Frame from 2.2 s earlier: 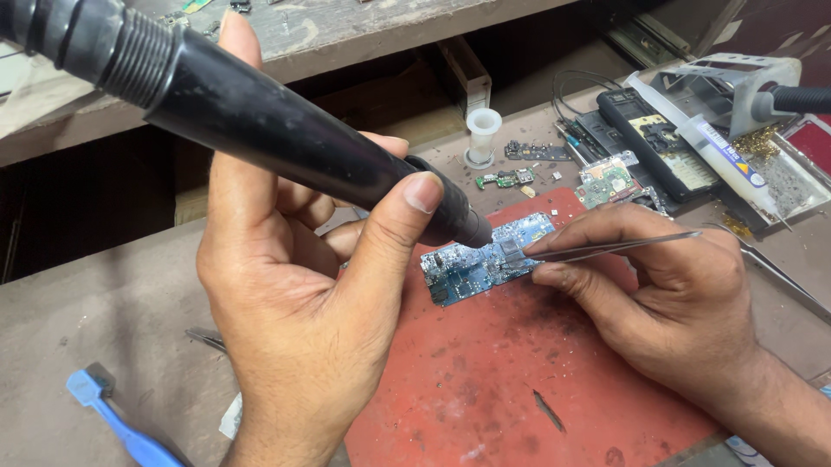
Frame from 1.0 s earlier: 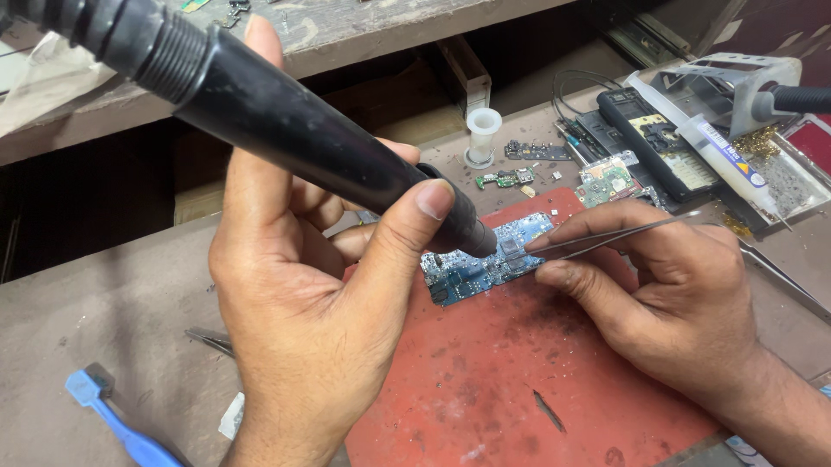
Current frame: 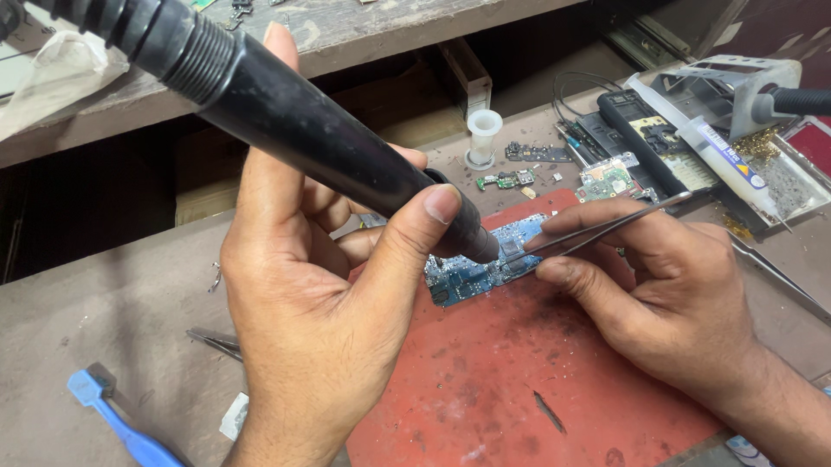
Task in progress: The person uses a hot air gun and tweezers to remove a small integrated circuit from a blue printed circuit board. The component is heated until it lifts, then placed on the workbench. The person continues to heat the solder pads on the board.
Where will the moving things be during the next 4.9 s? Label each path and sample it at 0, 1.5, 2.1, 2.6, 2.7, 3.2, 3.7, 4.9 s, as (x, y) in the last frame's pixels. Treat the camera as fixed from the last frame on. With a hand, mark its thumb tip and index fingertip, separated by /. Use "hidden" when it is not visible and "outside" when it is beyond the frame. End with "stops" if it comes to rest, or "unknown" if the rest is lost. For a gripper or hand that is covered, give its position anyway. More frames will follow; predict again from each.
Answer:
black hot air gun: (313, 136) (346, 145) (347, 145) (343, 145) (339, 143) (310, 135) (272, 128) (280, 129)
metal tweezers: (597, 230) (596, 228) (596, 229) (598, 228) (600, 226) (608, 215) (603, 219) (599, 223)
left hand: (440, 193)/(282, 44) (468, 210)/(318, 58) (466, 210)/(315, 57) (466, 205)/(314, 53) (466, 204)/(305, 50) (440, 190)/(276, 44) (420, 174)/(243, 40) (419, 183)/(271, 52)
right hand: (554, 264)/(552, 226) (550, 263)/(549, 216) (550, 263)/(550, 216) (551, 264)/(552, 215) (555, 261)/(554, 213) (570, 250)/(570, 223) (565, 253)/(563, 227) (562, 259)/(556, 227)

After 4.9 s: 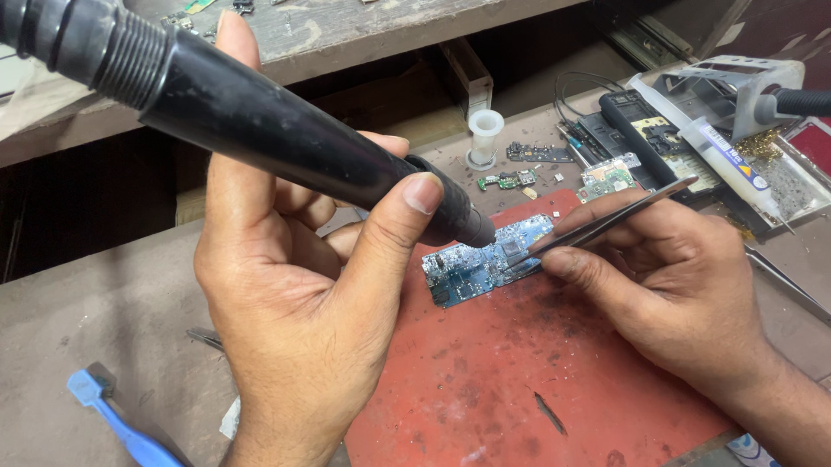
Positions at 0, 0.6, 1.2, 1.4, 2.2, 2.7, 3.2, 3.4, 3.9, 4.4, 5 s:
black hot air gun: (278, 130) (281, 130) (284, 130) (282, 130) (302, 134) stops
left hand: (419, 184)/(269, 52) (421, 186)/(242, 48) (422, 187)/(270, 51) (423, 187)/(254, 43) (439, 198)/(270, 53) stops
right hand: (564, 261)/(557, 228) (568, 257)/(562, 225) (563, 257)/(559, 230) (566, 256)/(560, 226) (564, 257)/(564, 247) stops

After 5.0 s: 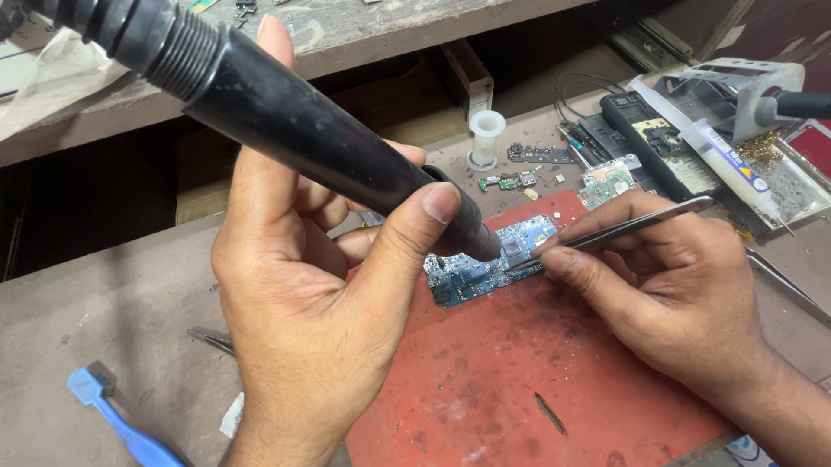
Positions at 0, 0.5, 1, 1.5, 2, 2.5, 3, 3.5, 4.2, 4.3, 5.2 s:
left hand: (440, 194)/(274, 47) (438, 196)/(273, 49) (436, 193)/(271, 44) (434, 195)/(270, 45) (435, 192)/(271, 44) (429, 186)/(262, 39) (433, 184)/(265, 31) (426, 191)/(258, 52) (430, 188)/(259, 46) (430, 189)/(267, 43) (431, 190)/(267, 43)

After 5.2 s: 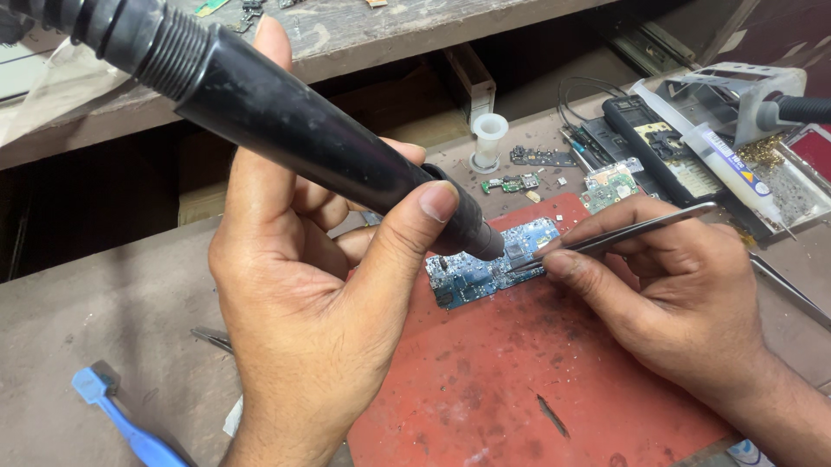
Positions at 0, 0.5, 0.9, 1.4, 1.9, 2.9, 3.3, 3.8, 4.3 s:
black hot air gun: (301, 131) (300, 130) (303, 132) (338, 146) (343, 144) (342, 147) (335, 145) (341, 146) (344, 148)
left hand: (435, 192)/(274, 45) (434, 190)/(275, 47) (438, 191)/(274, 42) (452, 207)/(306, 65) (459, 203)/(309, 56) (455, 208)/(312, 65) (450, 202)/(306, 60) (456, 207)/(314, 55) (458, 208)/(317, 57)

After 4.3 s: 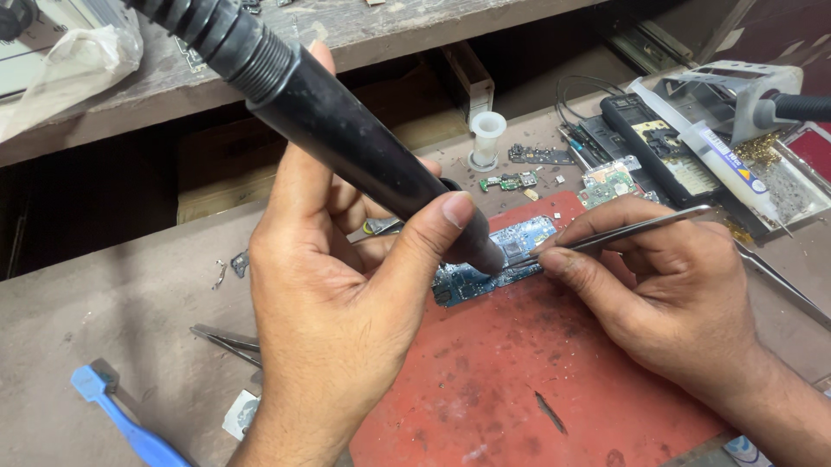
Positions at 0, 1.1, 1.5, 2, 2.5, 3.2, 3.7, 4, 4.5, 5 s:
left hand: (460, 204)/(320, 54) (459, 202)/(316, 57) (458, 198)/(325, 56) (460, 201)/(335, 59) (459, 195)/(407, 150) (459, 193)/(399, 124) (460, 197)/(333, 60) (453, 196)/(319, 63) stops

